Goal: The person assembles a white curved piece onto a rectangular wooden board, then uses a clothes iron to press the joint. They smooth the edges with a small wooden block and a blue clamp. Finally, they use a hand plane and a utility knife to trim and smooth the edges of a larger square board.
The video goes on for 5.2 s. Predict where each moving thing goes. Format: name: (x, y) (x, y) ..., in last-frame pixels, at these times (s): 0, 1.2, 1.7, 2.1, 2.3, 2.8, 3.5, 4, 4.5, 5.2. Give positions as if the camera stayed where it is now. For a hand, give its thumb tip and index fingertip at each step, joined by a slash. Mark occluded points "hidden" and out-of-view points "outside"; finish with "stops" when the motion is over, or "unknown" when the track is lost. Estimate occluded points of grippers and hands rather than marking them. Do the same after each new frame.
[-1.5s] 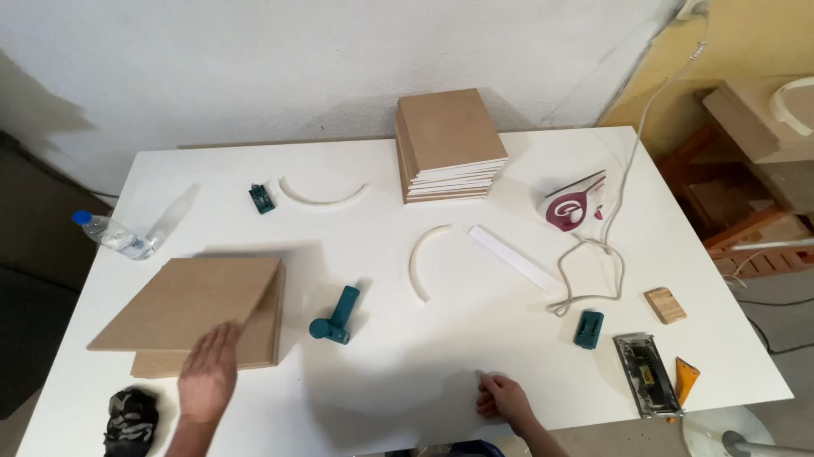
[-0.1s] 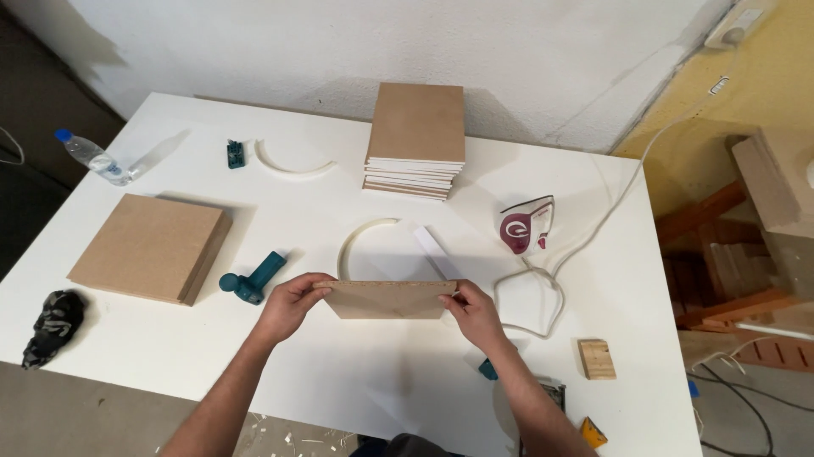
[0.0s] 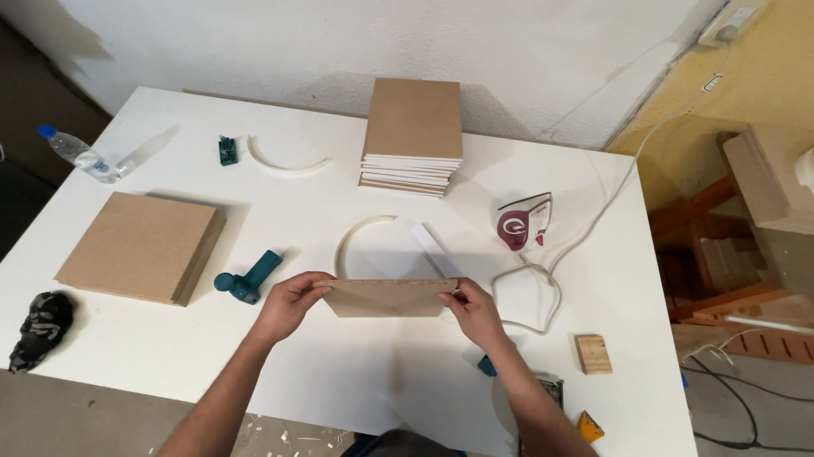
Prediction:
white edge banding strip: (345, 236) (343, 231) (334, 226) (294, 178) (335, 234) (396, 273) (395, 271) (391, 270) (391, 273) (387, 279)
left hand: (328, 289)/(333, 277) (331, 258)/(328, 262) (319, 269)/(315, 272) (301, 227)/(302, 227) (326, 255)/(328, 239) (325, 282)/(331, 280) (323, 282)/(324, 286) (322, 281)/(334, 276) (320, 282)/(332, 278) (317, 290)/(321, 283)
right hand: (444, 294)/(446, 285) (454, 281)/(452, 279) (454, 283)/(453, 281) (455, 280)/(454, 280) (454, 276)/(452, 276) (457, 279)/(451, 274) (452, 273)/(452, 268) (453, 269)/(452, 271) (454, 272)/(456, 273) (451, 277)/(451, 275)

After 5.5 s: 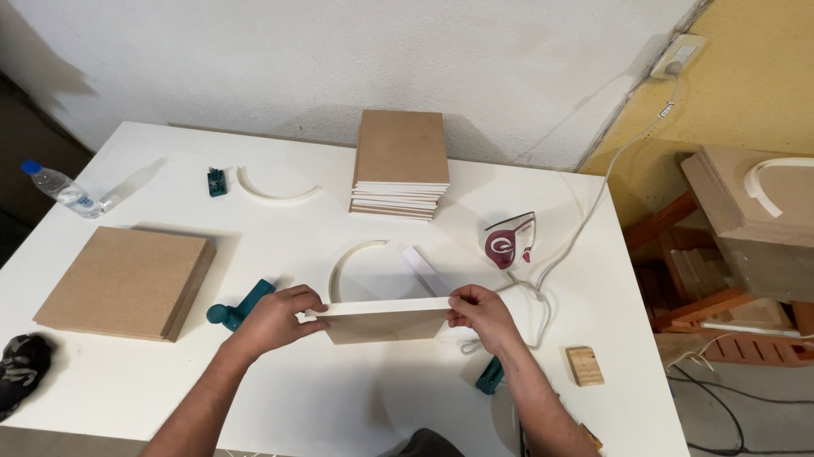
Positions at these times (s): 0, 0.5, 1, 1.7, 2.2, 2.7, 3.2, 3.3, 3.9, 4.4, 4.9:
square brown wooden board: (385, 325) (375, 318) (373, 311) (379, 315) (387, 322) (389, 330) (393, 332) (395, 330) (404, 330) (387, 328) (389, 322)
folded white paper strip: (426, 273) (426, 273) (435, 281) (406, 195) (364, 283) (372, 309) (385, 310) (389, 308) (406, 308) (390, 309) (385, 301)
left hand: (323, 325)/(323, 313) (381, 245)/(379, 250) (415, 247)/(417, 249) (375, 195)/(374, 189) (269, 282)/(262, 275) (283, 322)/(273, 316) (371, 311)/(379, 308) (374, 311)/(381, 308) (395, 315)/(400, 311) (329, 317)/(342, 309) (342, 324)/(335, 309)
right hand: (449, 301)/(448, 299) (448, 299)/(449, 299) (449, 297)/(449, 298) (450, 293)/(451, 293) (451, 294)/(451, 292) (450, 296)/(450, 294) (449, 300)/(451, 295) (450, 300)/(452, 294) (439, 317)/(446, 306) (448, 310)/(449, 306) (449, 290)/(448, 286)

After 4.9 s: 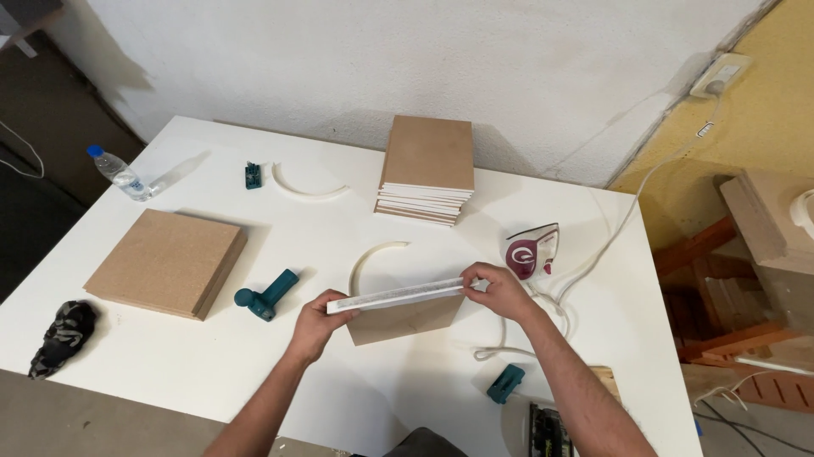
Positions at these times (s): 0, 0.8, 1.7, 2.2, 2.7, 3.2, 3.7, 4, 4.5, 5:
square brown wooden board: (403, 319) (405, 317) (407, 317) (405, 319) (401, 321) (394, 325) (387, 333) (384, 335) (387, 332) (401, 321)
folded white paper strip: (401, 296) (401, 296) (401, 294) (401, 298) (396, 301) (366, 305) (346, 309) (345, 308) (344, 308) (387, 300)
purple and white clothes iron: (530, 251) (530, 254) (536, 275) (502, 283) (473, 288) (431, 296) (393, 305) (378, 305) (388, 300) (460, 284)
right hand: (464, 293)/(463, 288) (537, 284)/(545, 284) (543, 257)/(570, 274) (489, 269)/(510, 262) (457, 276)/(481, 269) (413, 289)/(435, 276) (369, 296)/(393, 279) (352, 296)/(374, 274) (365, 294)/(386, 267) (446, 279)/(467, 259)

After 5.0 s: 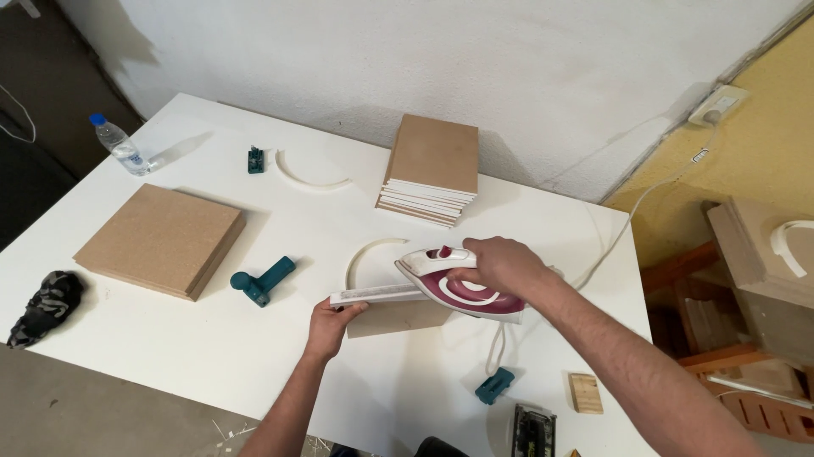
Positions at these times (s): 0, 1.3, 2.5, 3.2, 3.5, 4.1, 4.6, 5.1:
folded white paper strip: (384, 294) (353, 296) (340, 297) (397, 291) (395, 289) (344, 295) (348, 294) (353, 294)
purple and white clothes iron: (460, 283) (418, 286) (391, 287) (504, 279) (489, 278) (402, 288) (356, 289) (416, 278)
right hand: (450, 276)/(470, 258) (398, 282)/(417, 261) (373, 280)/(390, 255) (491, 268)/(509, 257) (476, 269)/(496, 258) (383, 282)/(400, 254) (337, 283)/(356, 260) (397, 271)/(415, 252)

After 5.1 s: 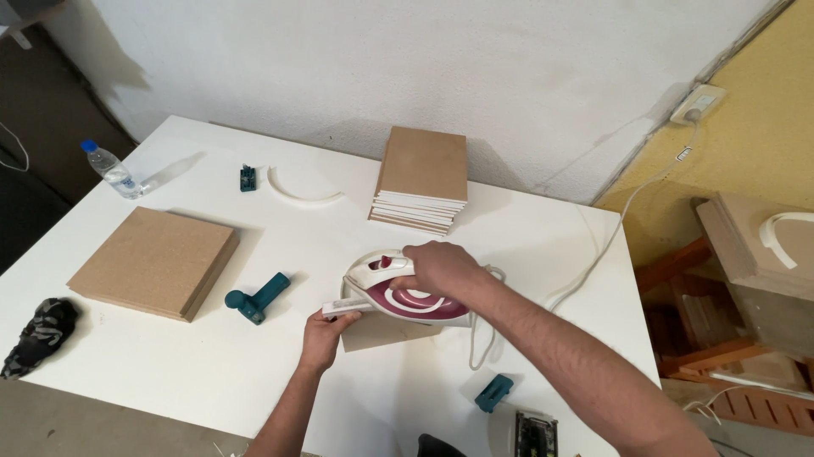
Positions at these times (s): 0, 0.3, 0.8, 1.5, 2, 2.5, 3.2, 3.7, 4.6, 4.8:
square brown wooden board: (390, 331) (394, 325) (395, 325) (392, 329) (399, 325) stops
folded white paper strip: (350, 307) (375, 301) (386, 301) (365, 307) (393, 302) (391, 298) (404, 297) (479, 315) (482, 331) (482, 331)
purple and white clothes iron: (410, 289) (456, 284) (480, 284) (434, 291) (537, 253) (514, 275) (510, 269) stops
small wooden block: (590, 395) (590, 395) (590, 395) (590, 395) (590, 395) (590, 395) (590, 395) (590, 395) (579, 327) (501, 288)
right hand: (390, 283)/(409, 263) (442, 278)/(460, 261) (464, 277)/(481, 258) (413, 286)/(431, 260) (537, 268)/(553, 268) (509, 293)/(518, 303) (477, 295)/(480, 296) (509, 349)/(508, 359) (567, 334)/(581, 316) (501, 313)/(492, 267)

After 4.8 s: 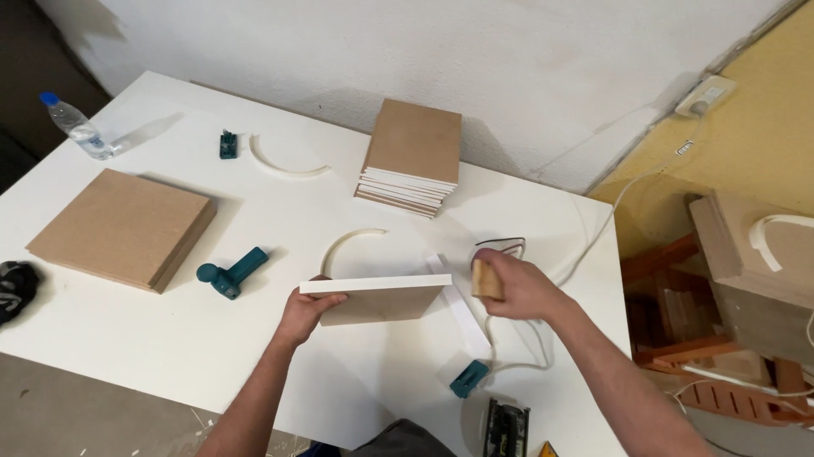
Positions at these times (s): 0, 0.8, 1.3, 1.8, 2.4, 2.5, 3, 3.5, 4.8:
white edge banding strip: (376, 283) (363, 281) (365, 283) (367, 285) (377, 282) (374, 282) (353, 284) hidden (369, 286)
small wooden block: (485, 279) (388, 281) (315, 285) (387, 285) (461, 273) (453, 274) (365, 279) (304, 280) (424, 280)
right hand: (483, 303)/(477, 255) (390, 302)/(383, 271) (315, 309)/(311, 270) (386, 303)/(381, 266) (459, 297)/(455, 260) (451, 296)/(445, 261) (367, 300)/(363, 273) (301, 306)/(307, 269) (426, 302)/(420, 272)

